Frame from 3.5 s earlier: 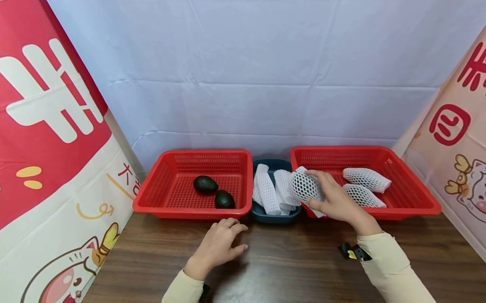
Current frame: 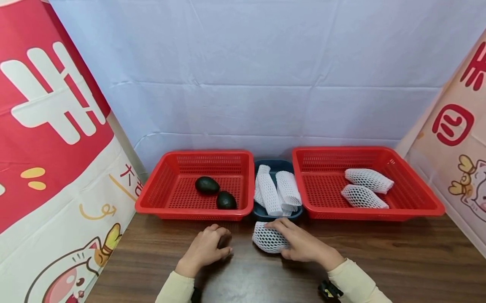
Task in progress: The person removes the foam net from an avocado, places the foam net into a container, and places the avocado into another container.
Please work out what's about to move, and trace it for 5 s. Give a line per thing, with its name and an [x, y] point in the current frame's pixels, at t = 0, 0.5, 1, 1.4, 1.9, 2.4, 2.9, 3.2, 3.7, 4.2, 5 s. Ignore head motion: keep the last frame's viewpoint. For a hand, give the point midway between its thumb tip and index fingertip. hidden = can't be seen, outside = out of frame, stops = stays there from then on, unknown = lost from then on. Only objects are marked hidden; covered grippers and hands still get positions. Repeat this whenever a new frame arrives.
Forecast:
left hand: [236, 242] [234, 238] [238, 239] [247, 236] [251, 234] [255, 235] [258, 234] [259, 234] [262, 236] [262, 235] [268, 239]
right hand: [278, 237] [278, 234] [281, 235] [285, 237] [290, 239] [293, 242] [297, 242] [299, 244] [298, 246] [298, 244] [297, 242]

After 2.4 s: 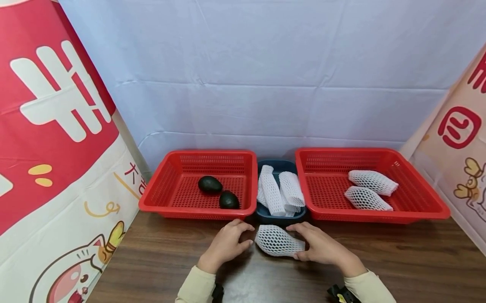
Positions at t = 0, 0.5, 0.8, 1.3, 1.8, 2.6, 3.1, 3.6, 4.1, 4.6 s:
left hand: [258, 235] [260, 235] [262, 234] [265, 236] [265, 235] [270, 239] [267, 243] [266, 243] [266, 241] [265, 238]

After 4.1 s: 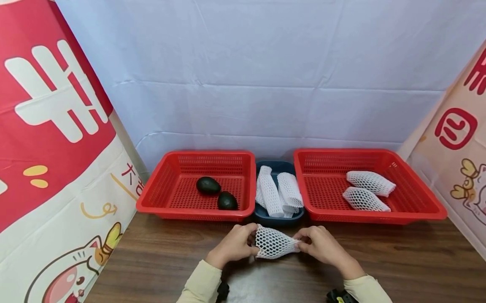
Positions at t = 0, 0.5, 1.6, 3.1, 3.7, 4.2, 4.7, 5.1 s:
dark green avocado: [269, 242] [267, 240] [262, 240] [262, 239] [260, 240] [254, 239] [246, 240] [244, 240]
left hand: [265, 242] [263, 239] [259, 238] [266, 238] [265, 239] [259, 239] [250, 239] [248, 240]
right hand: [300, 243] [302, 241] [309, 241] [288, 239] [286, 239] [291, 238] [295, 238] [296, 238]

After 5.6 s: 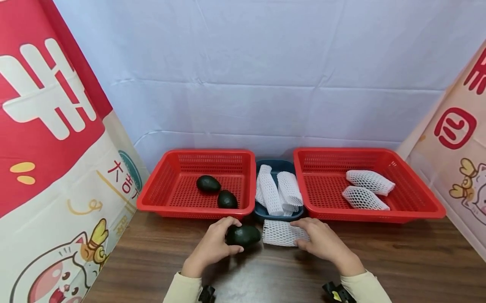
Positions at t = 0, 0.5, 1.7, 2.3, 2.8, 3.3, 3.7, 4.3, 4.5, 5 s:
dark green avocado: [243, 237] [244, 236] [225, 207] [211, 197] stops
left hand: [247, 237] [249, 238] [230, 208] [218, 196] [217, 197] [216, 200] [225, 211] [235, 225] [237, 227] [240, 234]
right hand: [298, 233] [300, 233] [283, 217] [277, 215] [275, 213] [275, 214] [276, 221] [284, 228] [285, 231] [286, 233]

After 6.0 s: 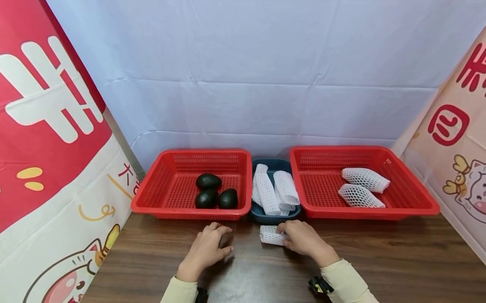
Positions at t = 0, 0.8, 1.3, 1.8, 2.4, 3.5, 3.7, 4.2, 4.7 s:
white foam net: [281, 237] [280, 235] [281, 235] [285, 233] [284, 218] [276, 190] [273, 196] stops
left hand: [238, 240] [235, 236] [239, 236] [245, 233] [240, 226] [239, 206] stops
right hand: [286, 237] [286, 233] [284, 230] [288, 225] [285, 206] [286, 174] stops

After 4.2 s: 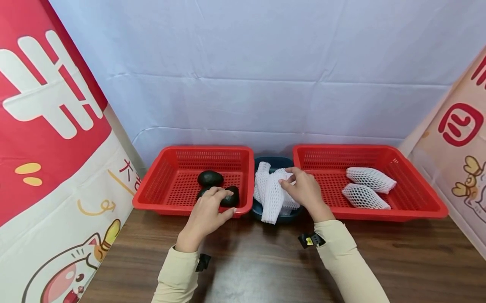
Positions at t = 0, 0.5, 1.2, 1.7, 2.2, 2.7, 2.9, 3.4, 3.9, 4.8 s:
left hand: [239, 202] [238, 202] [241, 204] [251, 208] [259, 214] [268, 222] [272, 225] [281, 232] [285, 235] [287, 237]
right hand: [288, 176] [287, 177] [289, 181] [302, 187] [316, 186] [328, 187] [334, 187] [344, 187] [355, 189] [364, 192]

